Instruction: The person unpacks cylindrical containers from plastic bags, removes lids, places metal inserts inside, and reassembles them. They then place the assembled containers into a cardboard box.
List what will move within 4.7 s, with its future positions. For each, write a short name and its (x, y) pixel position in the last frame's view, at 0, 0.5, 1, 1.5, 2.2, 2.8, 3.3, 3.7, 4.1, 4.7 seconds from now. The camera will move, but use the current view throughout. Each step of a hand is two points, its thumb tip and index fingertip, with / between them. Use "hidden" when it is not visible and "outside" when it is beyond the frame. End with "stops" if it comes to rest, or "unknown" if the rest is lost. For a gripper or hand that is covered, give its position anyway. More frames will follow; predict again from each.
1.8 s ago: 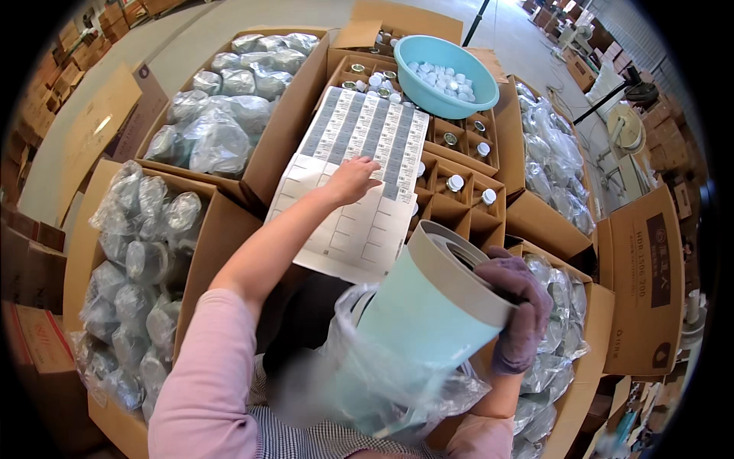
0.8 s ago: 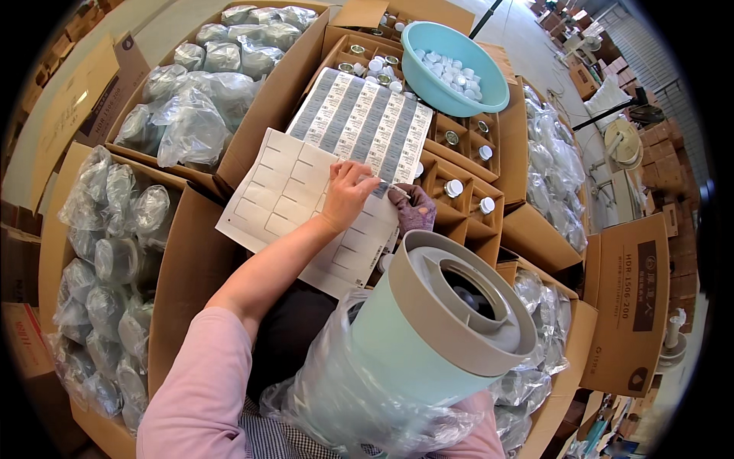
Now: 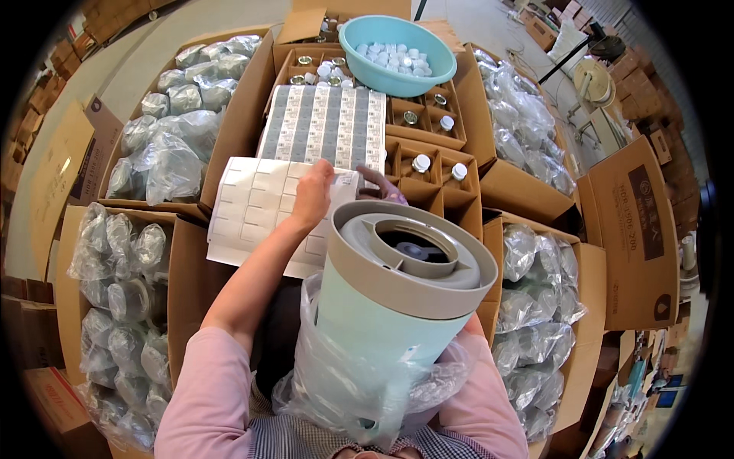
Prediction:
mint-green thermos body: (381, 333) (373, 328) (358, 318) (352, 313) (352, 313) (367, 315) (367, 343) (359, 337) (359, 343) (364, 352)
grey round screw lid: (413, 252) (410, 249) (400, 238) (393, 235) (391, 234) (404, 253) (402, 268) (385, 264) (392, 277) (396, 285)
barcode sticker: (343, 179) (245, 188) (397, 351) (398, 331) (394, 330) (400, 316) (404, 345) (384, 346) (392, 362) (379, 367)
white sticker backing sheet: (279, 218) (263, 224) stops
clear plastic bag: (367, 379) (366, 377) (326, 386) (319, 386) (319, 387) (339, 377) (353, 395) (347, 391) (349, 380) (352, 385)
left hand: (333, 173)/(332, 171) (239, 165)/(242, 155) (372, 323)/(356, 319) (369, 307)/(362, 309) (386, 318)/(354, 307) (392, 319)/(362, 223) (371, 325)/(375, 260) (363, 307)/(359, 248) (355, 344)/(353, 252) (350, 296)/(345, 255)
right hand: (364, 194)/(361, 170) (453, 288)/(465, 210) (348, 446)/(341, 420) (333, 446)/(348, 424) (332, 445)/(344, 422) (349, 445)/(353, 428) (423, 343)/(424, 264) (416, 344)/(408, 265) (420, 360)/(414, 267) (401, 374)/(405, 282)

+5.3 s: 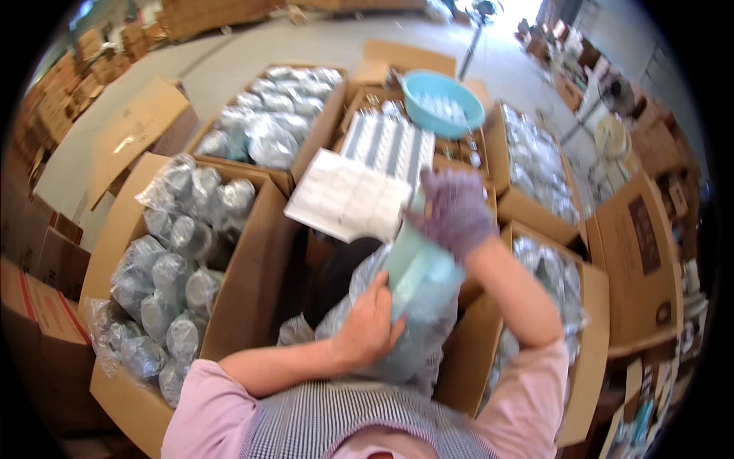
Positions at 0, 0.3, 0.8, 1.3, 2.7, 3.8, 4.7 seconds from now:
mint-green thermos body: (413, 287) (428, 283) (419, 274) (425, 250) (414, 263) stops
grey round screw lid: (434, 204) (471, 212) (439, 214) (447, 185) (437, 160) (457, 201) (422, 161)
shiny silver flask insert: (484, 197) (484, 197) (484, 197) (484, 197) (484, 197) (494, 147) (441, 183)
clear plastic bag: (390, 327) (391, 331) (386, 322) (403, 313) (412, 304) stops
left hand: (402, 315)/(386, 280) (375, 311)/(378, 285) (391, 157)/(425, 178) (398, 148)/(417, 142) (428, 191)/(431, 164) (445, 143)/(460, 171) (390, 144)/(420, 162)
right hand: (411, 199)/(431, 182) (484, 205)/(471, 200) (481, 196)/(459, 201) (493, 196)/(487, 158) (436, 178)/(460, 154) (479, 160)/(488, 132) (461, 191)/(455, 158)

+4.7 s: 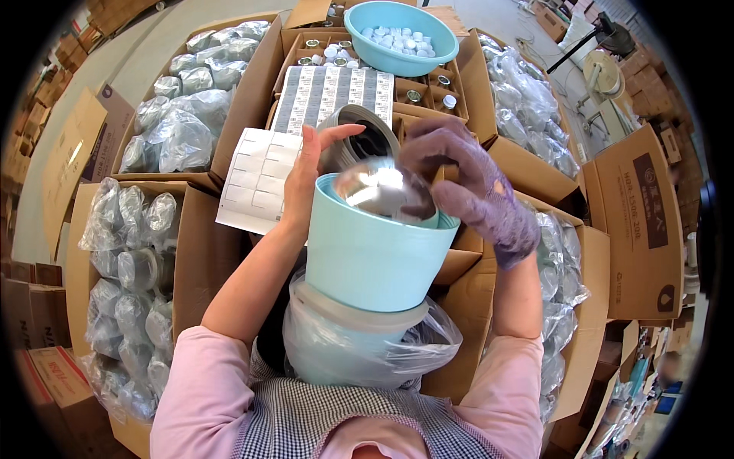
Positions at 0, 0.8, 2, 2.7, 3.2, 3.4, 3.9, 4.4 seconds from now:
mint-green thermos body: (369, 275) (369, 275) (369, 275) (349, 285) (350, 301) (354, 298) (346, 306) (363, 302)
grey round screw lid: (360, 138) (286, 142) (352, 130) (391, 211) (375, 228) (382, 228) (370, 238) (408, 237)
shiny silver flask insert: (384, 195) (389, 226) (387, 248) hidden hidden hidden hidden hidden
clear plastic bag: (367, 344) (367, 344) (367, 344) (353, 359) (354, 367) stops
left hand: (302, 126)/(361, 136) (256, 172)/(254, 133) (258, 116)/(290, 89) (374, 238)/(388, 201) (299, 178)/(331, 165) (313, 227)/(368, 161) (277, 180)/(351, 154) (367, 231)/(403, 226)
right hand: (422, 199)/(410, 142) (383, 250)/(375, 203) (405, 212)/(395, 197) (457, 150)/(389, 169) (538, 262)/(430, 192) (511, 206)/(423, 172) (457, 276)/(420, 193) (496, 206)/(409, 179)

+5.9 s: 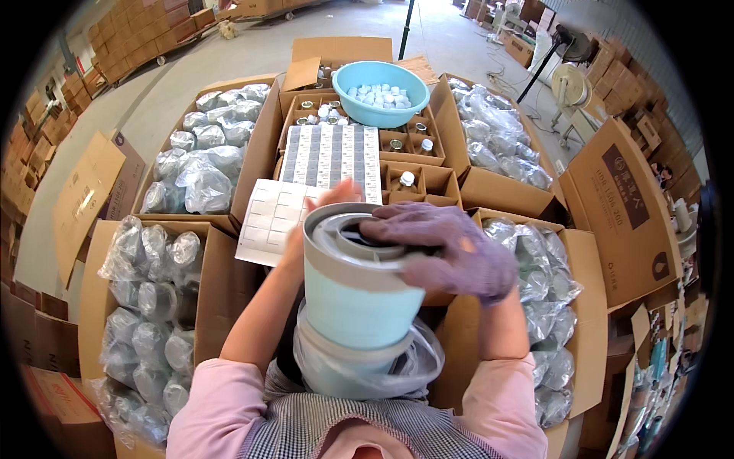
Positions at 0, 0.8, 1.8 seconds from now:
mint-green thermos body: (360, 312) (379, 368) (310, 358)
grey round screw lid: (365, 241) (435, 351) (369, 240)
clear plastic bag: (365, 365) (331, 396) (296, 379)
left hand: (331, 198)/(358, 220) (365, 292)/(367, 324) (350, 221)/(339, 210)
right hand: (399, 276)/(373, 238) (451, 362)/(442, 334) (379, 321)/(372, 221)

